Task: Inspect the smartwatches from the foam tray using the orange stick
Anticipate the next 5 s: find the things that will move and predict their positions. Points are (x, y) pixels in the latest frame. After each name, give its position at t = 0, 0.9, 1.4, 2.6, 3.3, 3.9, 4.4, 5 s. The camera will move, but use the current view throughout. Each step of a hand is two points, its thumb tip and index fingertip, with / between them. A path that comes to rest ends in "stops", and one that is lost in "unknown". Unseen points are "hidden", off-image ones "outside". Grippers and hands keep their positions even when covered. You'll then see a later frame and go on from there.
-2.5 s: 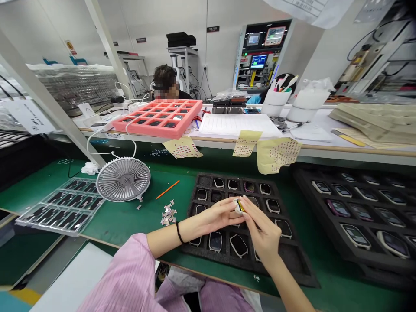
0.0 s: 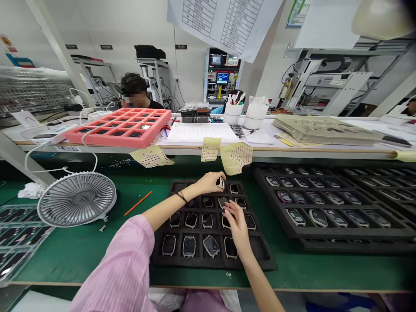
stack of silver and purple smartwatches: (221, 183) (175, 225) (172, 224) (169, 236) (177, 227) (172, 226) (176, 226) (178, 225)
left hand: (220, 192)/(225, 182) (146, 229)/(142, 231) (161, 220)/(159, 225) (156, 233)/(169, 231) (146, 231)/(148, 229) (161, 222)/(164, 223) (164, 223)/(169, 219) (167, 238)/(172, 217)
right hand: (226, 211)/(225, 202) (177, 217)/(173, 209) (174, 218)/(172, 206) (173, 230)/(167, 214) (180, 219)/(178, 206) (176, 219)/(176, 208) (173, 226)/(180, 210) (178, 222)/(182, 207)

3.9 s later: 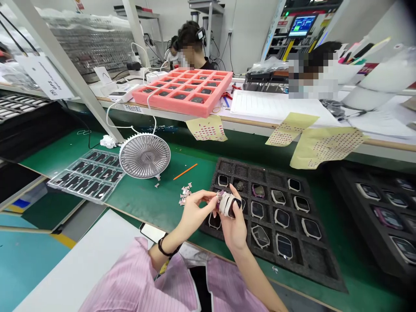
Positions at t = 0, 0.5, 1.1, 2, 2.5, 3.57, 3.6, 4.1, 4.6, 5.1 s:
left hand: (219, 198)/(220, 199) (221, 199)/(225, 197) (221, 213)/(230, 196) (193, 203)/(194, 203) (221, 199)/(220, 208) (224, 206)/(226, 199) (224, 208)/(227, 198) (216, 213)/(220, 197) (188, 193)/(189, 195) (204, 195)/(205, 196)

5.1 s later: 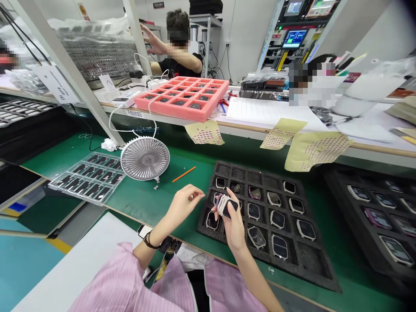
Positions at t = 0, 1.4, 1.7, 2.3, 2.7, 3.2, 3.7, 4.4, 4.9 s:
stack of silver and purple smartwatches: (226, 205) (232, 204) (230, 206) (228, 215) (227, 219) (249, 215) (246, 217) (244, 219) (249, 217)
left hand: (202, 196)/(202, 197) (226, 215)/(230, 195) (226, 212)/(236, 197) (234, 228)/(238, 207) (231, 231)/(239, 213) (226, 205)/(227, 199) stops
right hand: (229, 202)/(227, 189) (233, 200)/(236, 187) (224, 204)/(232, 185) (226, 214)/(221, 203) (222, 222)/(221, 211) (241, 215)/(240, 205) (237, 219)/(236, 209) (236, 220)/(234, 210) (241, 219)/(238, 209)

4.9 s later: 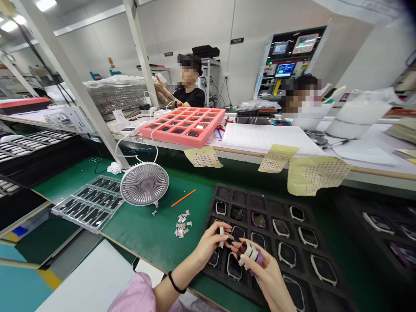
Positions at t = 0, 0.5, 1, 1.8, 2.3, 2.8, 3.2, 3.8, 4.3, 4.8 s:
stack of silver and purple smartwatches: (252, 253) (254, 193) (248, 194) (272, 198) hidden hidden hidden hidden hidden hidden
silver smartwatch: (221, 237) (230, 186) (231, 191) stops
stack of silver and purple smartwatches: hidden hidden hidden hidden hidden hidden hidden (302, 210) (316, 234) (311, 230)
left hand: (228, 239)/(228, 229) (232, 191)/(236, 184) (234, 193)/(237, 185) (262, 207)/(263, 191) (241, 197)/(245, 192) (234, 189)/(235, 179) (245, 190)/(246, 182) (299, 217)/(307, 209) (313, 243)/(319, 239) (311, 240)/(320, 234)
right hand: (243, 255)/(240, 241) (243, 198)/(246, 191) (239, 196)/(241, 193) (273, 188)/(267, 191) (263, 200)/(262, 190) (258, 215)/(256, 202) (253, 224)/(248, 210) (250, 238)/(254, 243) (265, 240)/(270, 248) (248, 238)/(242, 221)

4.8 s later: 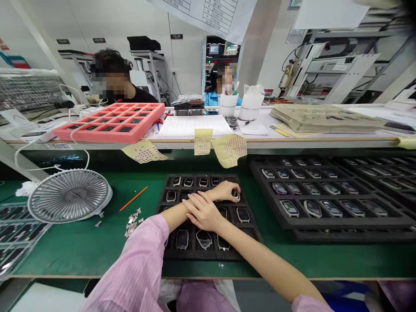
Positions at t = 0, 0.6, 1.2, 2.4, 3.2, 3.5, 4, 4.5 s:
stack of silver and purple smartwatches: (235, 192) (221, 196) (205, 195) (173, 226) (173, 219) (170, 219) (169, 219) (168, 223)
left hand: (235, 200)/(240, 194) (218, 202)/(222, 196) (201, 200)/(206, 194) (172, 238)/(179, 224) (132, 227)/(132, 229) (142, 218)/(147, 219) (157, 215)/(162, 213) (157, 216)/(164, 214)
right hand: (187, 214)/(182, 203) (188, 221)/(178, 213) (190, 224)/(180, 220) (166, 228)/(172, 214) (176, 208)/(170, 207) (174, 209)/(168, 206) (171, 211)/(171, 203) (171, 218)/(172, 206)

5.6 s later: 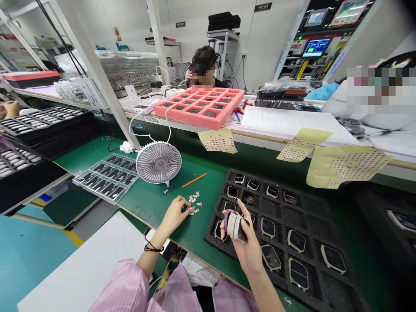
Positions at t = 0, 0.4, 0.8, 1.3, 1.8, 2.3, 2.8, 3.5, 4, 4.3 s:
stack of silver and purple smartwatches: (235, 225) (237, 223) (237, 221) (243, 221) (246, 221) (242, 220) (239, 221) (241, 223) (244, 223) (246, 222)
left hand: (192, 209)/(191, 209) (189, 206)/(191, 207) (206, 206)/(207, 205) (237, 212)/(239, 206) (236, 218)/(246, 209) (196, 205)/(195, 203) (192, 206)/(194, 208) (233, 213)/(237, 208) (237, 216)/(240, 210) (238, 220)/(244, 211)
right hand: (242, 217)/(240, 200) (244, 215)/(240, 198) (246, 213)/(240, 197) (249, 219)/(252, 202) (251, 219)/(256, 204) (248, 214)/(249, 200) (245, 215)/(246, 200) (245, 217)/(246, 203) (247, 220)/(250, 205) (251, 220)/(254, 207)

